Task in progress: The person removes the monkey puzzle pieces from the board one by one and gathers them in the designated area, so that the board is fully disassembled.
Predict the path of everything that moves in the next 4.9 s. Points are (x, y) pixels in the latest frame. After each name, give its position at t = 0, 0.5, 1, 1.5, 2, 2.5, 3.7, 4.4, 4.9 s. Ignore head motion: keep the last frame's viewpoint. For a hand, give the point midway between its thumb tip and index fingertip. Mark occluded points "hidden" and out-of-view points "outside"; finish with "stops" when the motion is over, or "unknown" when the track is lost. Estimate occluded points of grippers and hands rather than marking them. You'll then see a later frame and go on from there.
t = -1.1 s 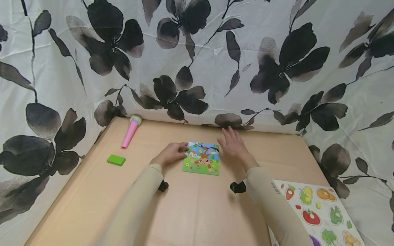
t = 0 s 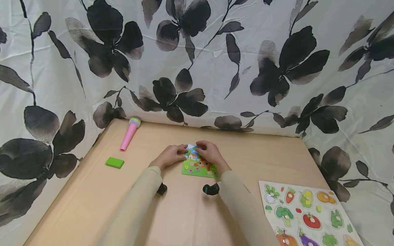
blue puzzle piece with green leaves: (193, 150) (193, 150) (194, 150) (194, 149) (194, 148) (198, 146) (226, 144) stops
right hand: (194, 146) (193, 149) (191, 149) (191, 149) (190, 150) (195, 145) (227, 144) stops

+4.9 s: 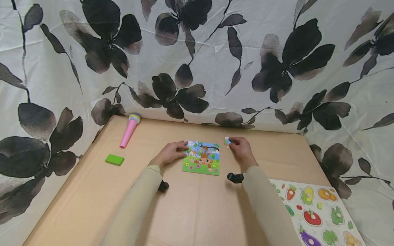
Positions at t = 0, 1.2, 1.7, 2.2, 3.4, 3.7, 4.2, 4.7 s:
right hand: (229, 142) (220, 138) (203, 143) (201, 144) (196, 149) (196, 149) (197, 148) (199, 147)

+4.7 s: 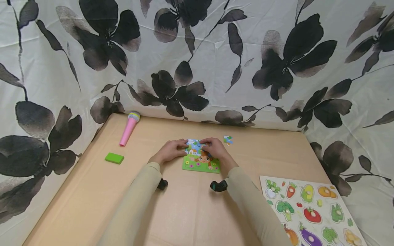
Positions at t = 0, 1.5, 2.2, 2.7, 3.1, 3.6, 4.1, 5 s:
blue puzzle piece with brown patch: (203, 146) (218, 138) (239, 140) (239, 141) (239, 140) (239, 141) (238, 140) (241, 142)
right hand: (199, 145) (219, 136) (243, 139) (243, 140) (243, 141) (242, 142) (238, 139) (209, 149)

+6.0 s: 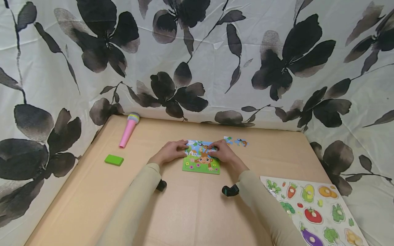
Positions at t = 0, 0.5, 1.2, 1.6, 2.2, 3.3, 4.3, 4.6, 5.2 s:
blue puzzle piece with dark branch: (212, 148) (211, 149) (213, 147) (215, 146) (232, 138) (255, 144) stops
right hand: (207, 152) (207, 152) (209, 148) (210, 147) (229, 137) (257, 144) (254, 143) (235, 139) (200, 148)

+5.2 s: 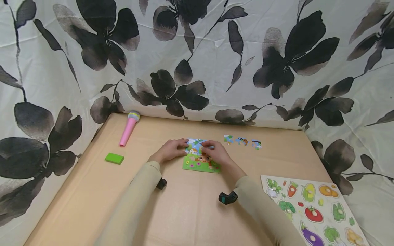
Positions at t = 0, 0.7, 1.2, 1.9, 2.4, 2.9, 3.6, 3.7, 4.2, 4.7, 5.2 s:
puzzle piece with white house: (193, 153) (193, 153) (193, 153) (194, 151) (196, 153) (196, 153) (204, 147) (207, 146) (229, 148) stops
right hand: (201, 147) (194, 153) (193, 153) (193, 153) (191, 156) (192, 155) (205, 145) (209, 145) (230, 149) stops

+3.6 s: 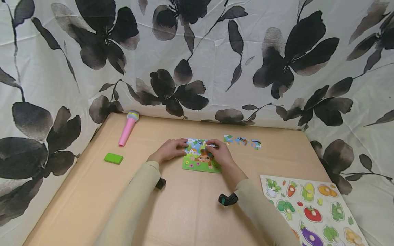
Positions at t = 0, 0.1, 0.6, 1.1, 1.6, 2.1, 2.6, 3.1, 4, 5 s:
puzzle piece with white house: (204, 147) (207, 146) (229, 148) stops
right hand: (205, 145) (209, 145) (230, 149) (230, 149) (231, 150) (230, 150) (207, 148) (202, 153) (197, 154) (198, 154)

